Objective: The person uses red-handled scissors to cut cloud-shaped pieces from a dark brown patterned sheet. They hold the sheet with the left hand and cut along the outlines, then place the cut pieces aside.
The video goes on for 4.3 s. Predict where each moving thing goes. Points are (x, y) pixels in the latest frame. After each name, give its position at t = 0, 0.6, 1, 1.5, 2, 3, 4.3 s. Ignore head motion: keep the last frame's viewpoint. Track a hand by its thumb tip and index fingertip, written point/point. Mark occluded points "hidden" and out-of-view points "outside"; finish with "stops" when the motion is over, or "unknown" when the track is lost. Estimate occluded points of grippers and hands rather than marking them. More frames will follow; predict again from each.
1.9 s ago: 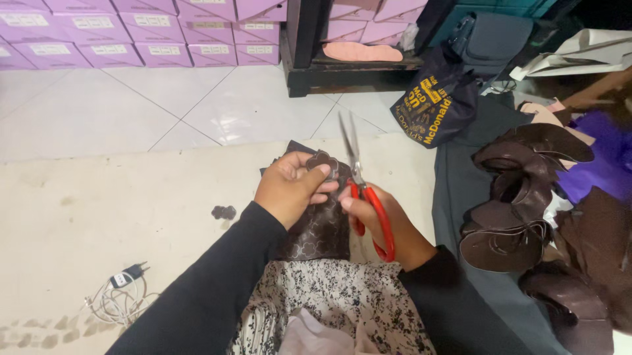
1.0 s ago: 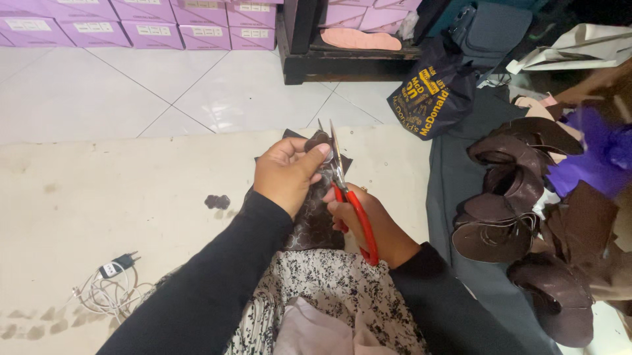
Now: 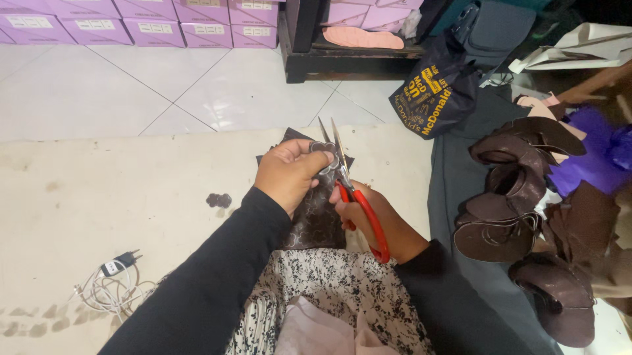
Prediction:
red-handled scissors: (347, 183) (345, 183) (346, 181) (360, 176) (357, 184) (352, 190) (352, 186)
right hand: (340, 208)/(335, 205) (338, 204)/(336, 208) (340, 199)/(336, 208) (350, 195)/(346, 203) (349, 205)/(347, 207) (346, 216)/(339, 211) (346, 211)/(341, 212)

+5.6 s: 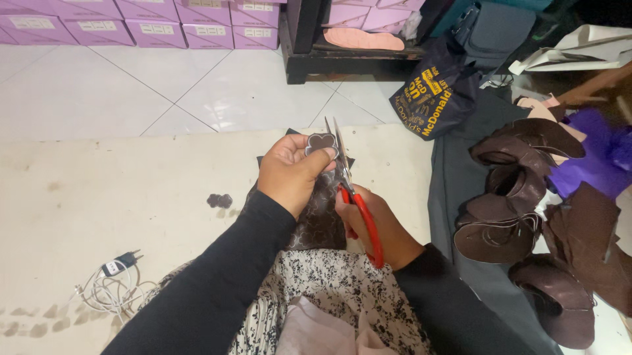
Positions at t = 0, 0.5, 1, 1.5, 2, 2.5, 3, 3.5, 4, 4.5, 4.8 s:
red-handled scissors: (348, 186) (347, 186) (350, 192) (348, 194) (350, 195) (353, 188) (347, 191) (348, 188) (338, 184) (335, 192) (332, 184)
small brown cloud-shaped cutout: (322, 148) (320, 146) (317, 148) (315, 152) (314, 151) (330, 165) (317, 150) (323, 159) (317, 157) (309, 169) (306, 165)
left hand: (329, 152)/(323, 143) (327, 150)/(322, 142) (326, 152)/(323, 144) (320, 160)/(307, 142) (322, 160)/(309, 143) (334, 165)/(333, 159) (321, 149)/(319, 145) (327, 160)/(326, 154) (320, 151)/(320, 150) (313, 165)/(311, 164) (311, 161)/(307, 160)
right hand: (340, 203)/(344, 213) (342, 206)/(344, 215) (344, 210)/(350, 217) (342, 213)/(350, 219) (343, 215)/(352, 219) (345, 213)/(341, 211) (342, 215)/(336, 214) (342, 209)/(340, 215) (334, 204)/(323, 211) (334, 222)/(327, 221) (328, 208)/(325, 211)

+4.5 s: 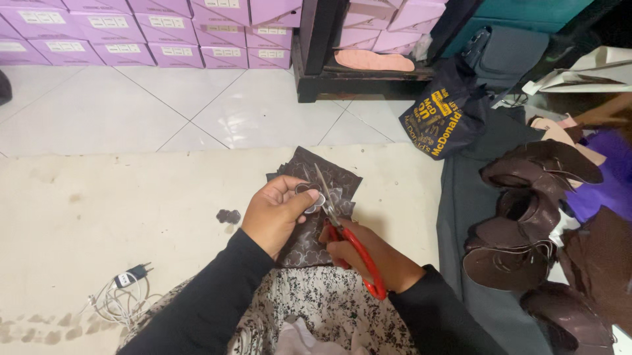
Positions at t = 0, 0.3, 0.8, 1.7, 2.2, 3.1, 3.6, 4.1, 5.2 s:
red-handled scissors: (334, 220) (331, 212) (331, 215) (339, 222) (345, 220) (363, 195) (368, 212) (380, 235) (368, 220)
small brown cloud-shaped cutout: (310, 197) (307, 189) (308, 197) (305, 201) (313, 212) (319, 217) (240, 180) (222, 215) (232, 222)
left hand: (314, 194)/(312, 192) (312, 190)/(309, 188) (313, 188)/(313, 187) (314, 190)/(315, 187) (319, 197)/(321, 194) (328, 211)/(330, 192) (245, 166)/(241, 170) (221, 211)/(208, 213) (307, 205)/(303, 199)
right hand: (332, 248)/(326, 247) (327, 236)/(324, 238) (323, 242)/(322, 243) (335, 244)/(323, 249) (338, 242)/(334, 247) (348, 217)/(340, 227) (359, 231)/(365, 245) (369, 248)/(375, 252) (360, 233)/(362, 239)

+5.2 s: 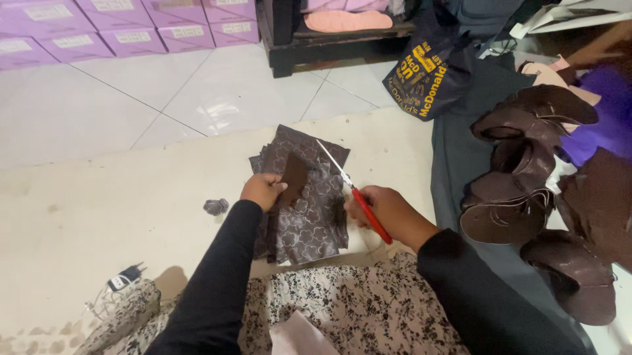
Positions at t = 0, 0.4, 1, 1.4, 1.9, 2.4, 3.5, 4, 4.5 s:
red-handled scissors: (354, 189) (371, 147) (370, 147) (361, 144) (375, 140) (376, 154) (423, 179) (403, 200) (374, 194)
jagged brown sheet scrap: (293, 179) (324, 173) (316, 176) (309, 175) (300, 166) (311, 186) (364, 221) stops
left hand: (289, 182)/(285, 177) (279, 163)/(305, 155) (152, 302)/(145, 310) (151, 263)/(148, 256) (298, 163)/(301, 163) (289, 201)/(307, 199) (283, 219)/(272, 208) (308, 253)/(307, 253) (285, 280)/(272, 280)
right hand: (346, 203)/(350, 210) (352, 155)/(350, 164) (344, 181)/(352, 169) (334, 178)/(340, 164) (347, 179)/(351, 168) (337, 187)/(340, 180) (417, 202)/(425, 199) (389, 222)/(409, 221) (363, 218)/(394, 218)

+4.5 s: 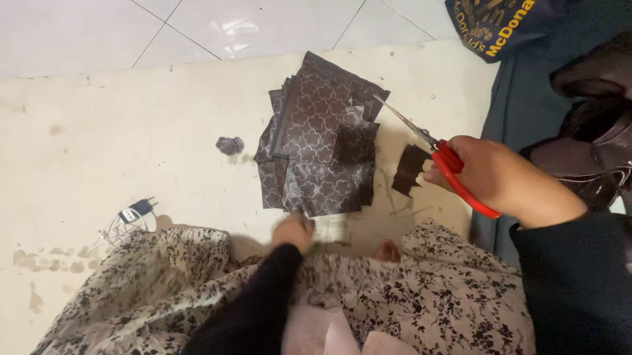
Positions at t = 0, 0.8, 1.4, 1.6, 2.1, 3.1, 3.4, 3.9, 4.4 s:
red-handled scissors: (437, 147) (409, 134) (397, 110) (399, 86) (413, 82) (430, 83) (430, 89) (448, 89) (397, 137)
brown sheet with cloud outlines: (314, 120) (312, 127) (312, 135) (329, 127) (329, 118) (342, 74) (346, 62) (335, 62) (319, 64)
left hand: (309, 223)/(296, 221) (292, 171)/(264, 159) (323, 126)/(312, 121) (343, 111)/(338, 109) (294, 102)/(290, 73) (359, 96)/(358, 112) (375, 91)/(375, 102) (377, 102)/(377, 114) (362, 89)/(363, 100)
right hand: (419, 175)/(456, 178) (408, 150)/(424, 158) (384, 138)/(394, 139) (370, 121)/(380, 117) (388, 119)/(399, 111) (390, 112)/(408, 103) (395, 117)/(410, 103) (416, 117)/(416, 126) (377, 159)/(374, 159)

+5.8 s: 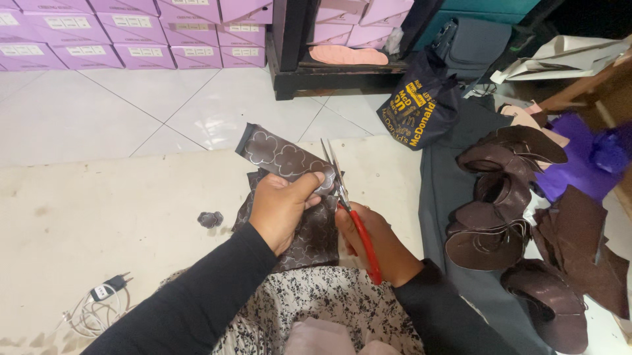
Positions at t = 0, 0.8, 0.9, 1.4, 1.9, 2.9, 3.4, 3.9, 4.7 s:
red-handled scissors: (346, 201) (347, 206) (346, 207) (344, 207) (346, 210) (345, 216) (344, 220) (342, 224) (345, 219)
brown sheet with cloud outlines: (286, 160) (285, 159) (284, 155) (289, 158) (287, 154) (291, 155) (291, 155) (297, 158) (309, 156)
left hand: (319, 174)/(322, 183) (317, 176)/(321, 180) (318, 175)/(318, 175) (324, 180)/(316, 175) (321, 179)/(319, 172) (320, 188)/(318, 169) (315, 193)/(313, 166) (311, 194)/(305, 167) (318, 189)/(310, 167)
right hand: (340, 211)/(344, 234) (340, 214)/(345, 237) (339, 215)/(343, 238) (337, 218)/(341, 238) (338, 217)/(342, 238) (338, 225)/(339, 240) (336, 232)/(340, 245) (334, 237)/(344, 250) (336, 233)/(341, 239)

